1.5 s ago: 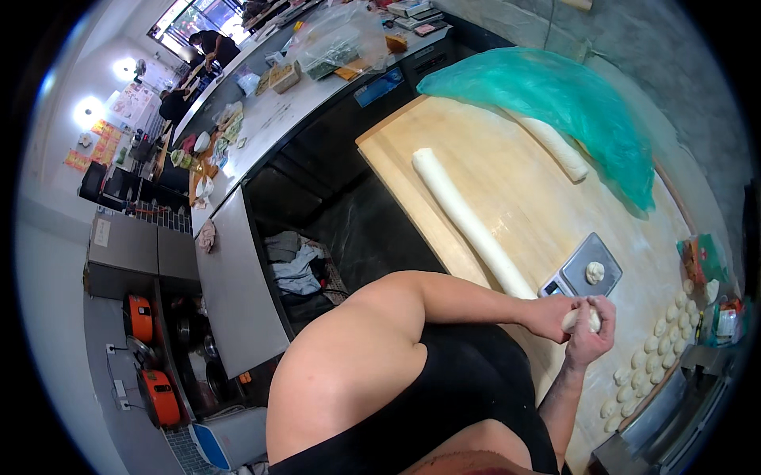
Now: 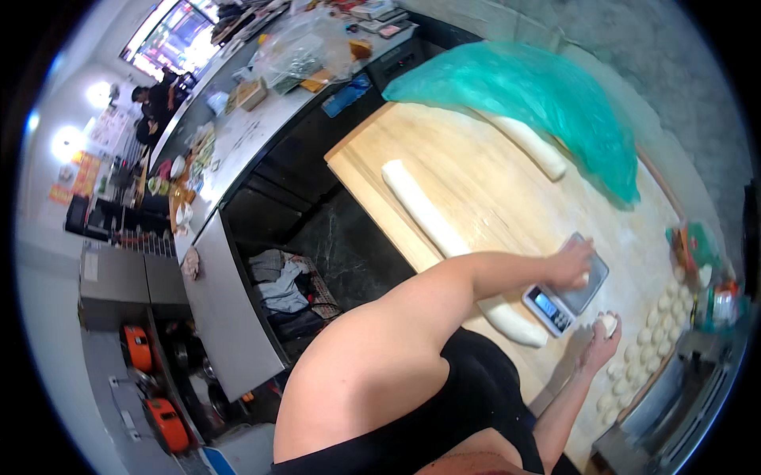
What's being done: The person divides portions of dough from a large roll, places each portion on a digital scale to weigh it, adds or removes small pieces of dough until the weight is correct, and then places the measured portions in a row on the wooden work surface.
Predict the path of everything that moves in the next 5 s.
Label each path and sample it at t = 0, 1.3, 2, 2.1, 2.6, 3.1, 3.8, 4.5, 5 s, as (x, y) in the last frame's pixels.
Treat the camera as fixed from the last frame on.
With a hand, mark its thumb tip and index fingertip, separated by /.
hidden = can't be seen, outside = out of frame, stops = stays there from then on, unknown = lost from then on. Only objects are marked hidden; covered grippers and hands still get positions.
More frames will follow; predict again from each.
dough portion: (583, 279) (527, 251) hidden hidden hidden (512, 248) stops
dough portion: (608, 324) (587, 287) (583, 287) (585, 285) (580, 288) hidden hidden hidden hidden
small dough scrap: hidden hidden hidden hidden (615, 291) (588, 283) (589, 291) (589, 288) (589, 285)
left hand: (582, 287)/(584, 274) (531, 223)/(542, 247) (581, 279)/(585, 257) (581, 297)/(585, 273) (571, 286)/(571, 266) (586, 274)/(585, 282) (581, 302)/(582, 290) (593, 279)/(586, 299) (589, 270)/(584, 283)
right hand: (601, 321)/(613, 312) (604, 290)/(596, 295) (595, 297)/(598, 292) (589, 297)/(594, 291) (623, 292)/(614, 292) (581, 287)/(585, 286) (589, 292)/(591, 292) (588, 287)/(590, 289) (603, 283)/(601, 273)

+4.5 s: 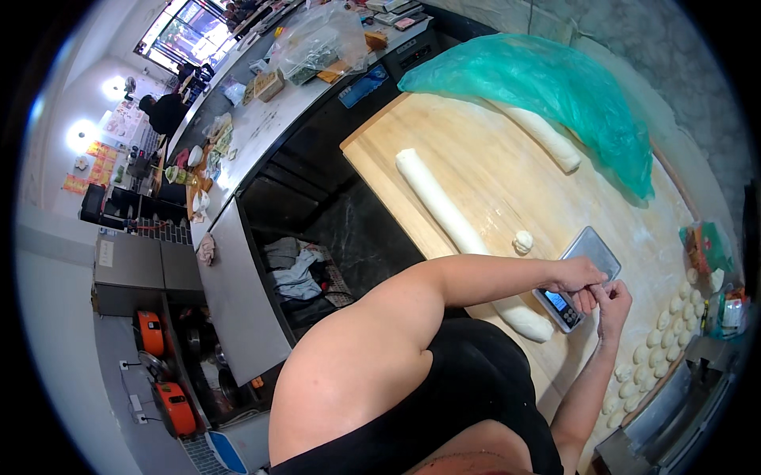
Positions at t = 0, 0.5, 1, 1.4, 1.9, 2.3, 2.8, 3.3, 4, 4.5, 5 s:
small dough scrap: (601, 286) (600, 282) (604, 292) (607, 299) (598, 271) (589, 269) (583, 251) (619, 304) (599, 284) (604, 288) hidden
left hand: (604, 276)/(596, 297) (600, 267)/(596, 280) (599, 273)/(600, 261) (586, 291)/(597, 279) (609, 263)/(603, 271) (588, 283)/(593, 271) (587, 274)/(590, 269) (588, 295)/(590, 286) (603, 276)/(602, 293) (616, 277)/(607, 292) (614, 269)/(606, 288)
right hand: (599, 285)/(601, 287) (614, 281)/(613, 271) (596, 295)/(597, 294) (610, 293)/(602, 294) (611, 284)/(612, 284) (594, 289)/(598, 288) (598, 298)/(600, 301) (619, 300)/(612, 297) (600, 289)/(602, 278) (609, 290)/(611, 283) (604, 284)/(604, 281)

